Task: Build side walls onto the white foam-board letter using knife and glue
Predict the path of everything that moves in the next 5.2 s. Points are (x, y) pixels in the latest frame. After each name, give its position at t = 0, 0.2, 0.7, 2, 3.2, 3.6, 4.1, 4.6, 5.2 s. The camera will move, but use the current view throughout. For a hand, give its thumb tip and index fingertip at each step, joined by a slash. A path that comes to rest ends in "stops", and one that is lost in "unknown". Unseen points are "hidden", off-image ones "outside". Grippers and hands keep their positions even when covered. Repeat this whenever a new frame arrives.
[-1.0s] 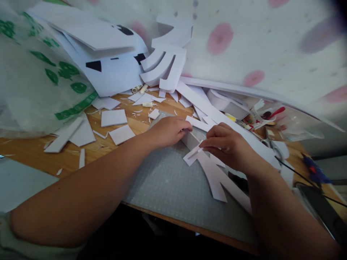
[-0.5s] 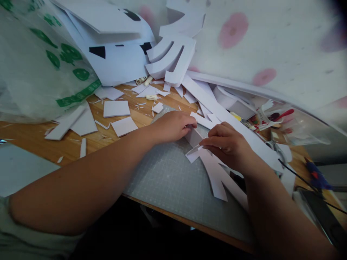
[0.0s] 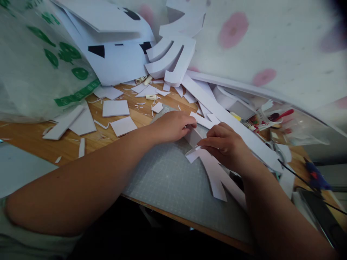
white foam-board letter with side walls: (207, 160) (207, 160) (206, 159) (204, 155) (205, 166) (183, 171) (146, 162) (185, 160) (186, 151)
left hand: (187, 129)/(193, 130) (187, 131)/(193, 130) (186, 132)/(194, 131) (189, 151)/(193, 132) (187, 150)/(178, 148) (149, 171)/(139, 172) (105, 208)/(105, 203) (162, 201)/(168, 187) (164, 178)/(174, 162)
right hand: (203, 145)/(198, 147) (203, 144)/(199, 148) (203, 144)/(198, 148) (203, 144)/(197, 146) (198, 183)/(202, 174) (178, 199)/(182, 180) (206, 207)/(200, 195) (190, 167)/(188, 156) (186, 166)/(181, 151)

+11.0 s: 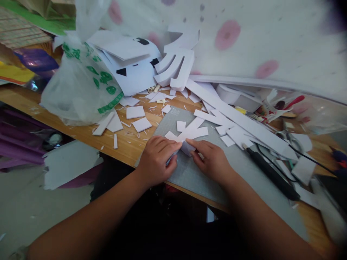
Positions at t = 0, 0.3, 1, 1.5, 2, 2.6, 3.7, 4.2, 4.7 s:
white foam-board letter with side walls: (185, 134) (189, 133) (194, 133) (202, 146) (181, 161) (221, 162) (225, 155) (225, 155) (217, 158)
blue hot glue gun: (340, 158) (340, 158) (340, 158) (340, 158) (340, 158) (340, 158) hidden hidden outside
short white foam-board strip: (208, 117) (208, 117) (208, 117) (208, 117) (208, 117) (207, 126) (202, 128) stops
left hand: (175, 155)/(182, 147) (174, 154)/(183, 145) (174, 153)/(183, 146) (161, 153)/(169, 144) (120, 143)/(131, 138) (184, 132)/(185, 135) (185, 118)/(189, 114) (191, 157)/(197, 146) (192, 158)/(201, 150)
right hand: (193, 151)/(185, 141) (189, 152)/(186, 139) (190, 150)/(183, 143) (225, 135)/(220, 124) (226, 159)/(217, 149) (233, 141)/(223, 137) (315, 123)/(315, 121) unknown

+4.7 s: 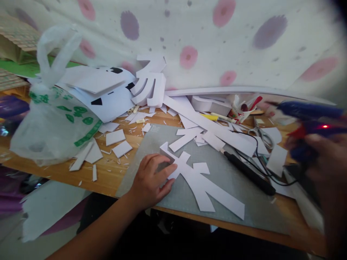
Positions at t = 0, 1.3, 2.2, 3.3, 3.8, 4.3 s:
white foam-board letter with side walls: (189, 174) (191, 167) stops
blue hot glue gun: (313, 118) (206, 158) (207, 157) (203, 160) (207, 158) (207, 158)
right hand: (296, 132)/(301, 138) (205, 167)/(201, 166) (206, 167)/(201, 164) (205, 170)/(201, 171) (208, 167)/(204, 167) (206, 167)/(200, 165)

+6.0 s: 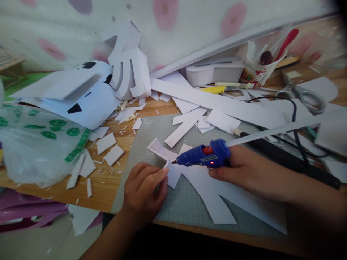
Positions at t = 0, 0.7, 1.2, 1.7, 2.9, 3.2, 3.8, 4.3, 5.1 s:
blue hot glue gun: (207, 155) (202, 158) (203, 157) hidden (200, 178) (201, 174) (205, 167) (209, 156) (233, 125)
left hand: (164, 175)/(170, 173) (164, 174)/(169, 172) (164, 175)/(168, 172) (164, 176)/(168, 172) (156, 186)/(169, 177) (156, 186)/(169, 177) (156, 185)/(168, 176) (156, 185)/(168, 176) (133, 167)/(132, 159)

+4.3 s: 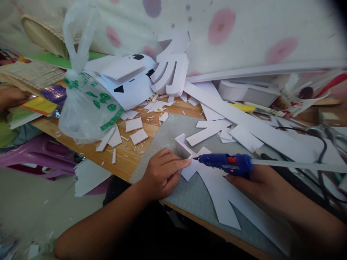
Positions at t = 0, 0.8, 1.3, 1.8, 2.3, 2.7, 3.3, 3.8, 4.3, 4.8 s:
white foam-board letter with side walls: (206, 173) (208, 174) (208, 174) (208, 174) (208, 174) (208, 175) (215, 182) stops
blue hot glue gun: (228, 162) (269, 138) outside outside outside outside stops
short white foam-board strip: (204, 134) (204, 134) (204, 134) (204, 134) (204, 134) (204, 134) (204, 134) (205, 131) (197, 125) (195, 125)
left hand: (181, 168)/(194, 164) (163, 149)/(162, 142) unknown
right hand: (225, 177)/(220, 178) (261, 153)/(252, 153) outside unknown

